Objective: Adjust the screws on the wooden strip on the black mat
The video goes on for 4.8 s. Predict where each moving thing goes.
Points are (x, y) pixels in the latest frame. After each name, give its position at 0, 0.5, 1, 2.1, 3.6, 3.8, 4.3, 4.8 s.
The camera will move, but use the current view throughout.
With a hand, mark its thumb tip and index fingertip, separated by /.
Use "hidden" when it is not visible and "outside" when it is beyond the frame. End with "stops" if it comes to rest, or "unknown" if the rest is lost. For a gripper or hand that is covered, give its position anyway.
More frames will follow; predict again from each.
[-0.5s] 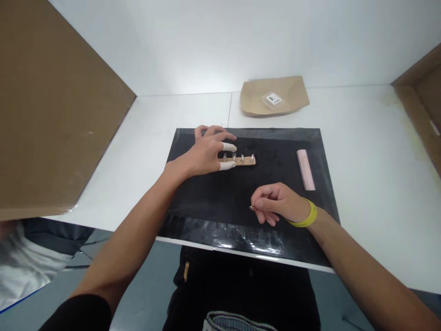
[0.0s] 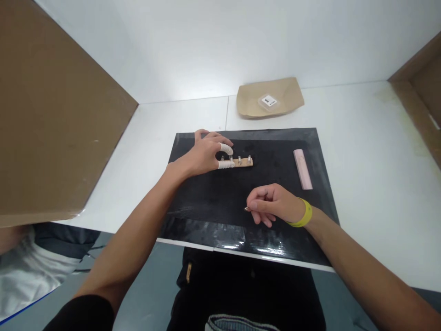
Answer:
left hand: (235, 163)/(231, 158) (233, 162)/(225, 161) (232, 157)/(230, 160) (227, 162)/(231, 161) (233, 173)/(233, 153) (226, 170)/(225, 157) (226, 166)/(225, 156) (232, 166)/(230, 162)

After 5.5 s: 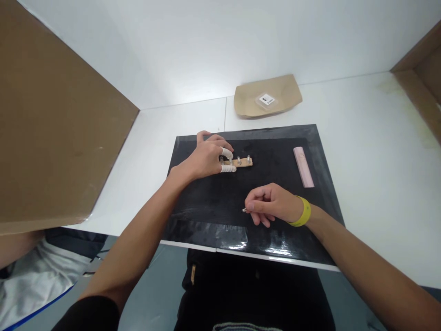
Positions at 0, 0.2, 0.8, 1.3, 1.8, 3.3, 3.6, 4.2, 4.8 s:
small metal screw-like peg with clear tip: (230, 162) (230, 162) (233, 165) (226, 199) (233, 187) (229, 188) stops
left hand: (232, 165)/(231, 163) (233, 164)/(230, 163) (232, 166)/(234, 167) (226, 199)/(226, 201) (232, 193)/(227, 183) (231, 187)/(227, 186) (230, 194)/(228, 187) (225, 192)/(228, 188) (233, 190)/(227, 189)

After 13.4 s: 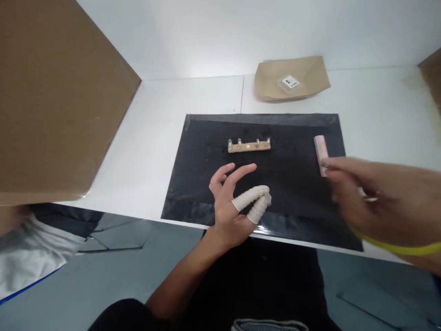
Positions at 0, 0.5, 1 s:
thin white-tipped stick tool: hidden (280, 228) (277, 276)

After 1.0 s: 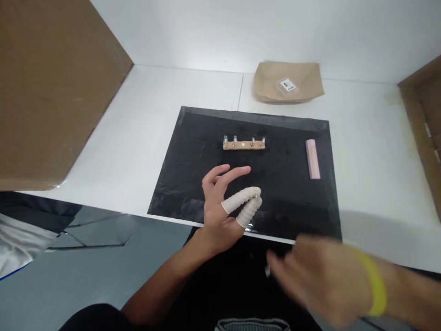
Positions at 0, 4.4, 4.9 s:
small metal screw-like peg with clear tip: (259, 198) (267, 162) (272, 172)
thin white-tipped stick tool: (267, 270) (263, 206) (274, 214)
left hand: (256, 195)/(260, 192) (263, 156)/(266, 152) (267, 168)/(269, 164)
right hand: (301, 283)/(290, 259) (291, 198)/(271, 200) (300, 201)/(280, 194)

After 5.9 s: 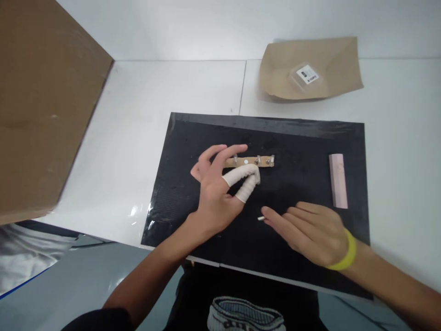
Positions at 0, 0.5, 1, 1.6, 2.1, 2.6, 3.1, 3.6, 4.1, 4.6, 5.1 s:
small metal screw-like peg with clear tip: (258, 177) (253, 160) (255, 158) (255, 159) (254, 158) (253, 158) (251, 160) (252, 160) (249, 160) stops
thin white-tipped stick tool: (262, 218) (252, 209) (249, 209) stops
left hand: (252, 174)/(256, 170) (247, 159)/(252, 159) (249, 157)/(253, 157) (250, 158)/(252, 156) (250, 158)/(252, 155) (248, 159)/(251, 156) (249, 159)/(248, 158) (248, 158)/(248, 160) (245, 160)/(245, 160) (250, 164)/(248, 149) (250, 161)/(250, 153)
right hand: (273, 216)/(268, 207) (259, 210)/(256, 202) (256, 211)/(250, 205) stops

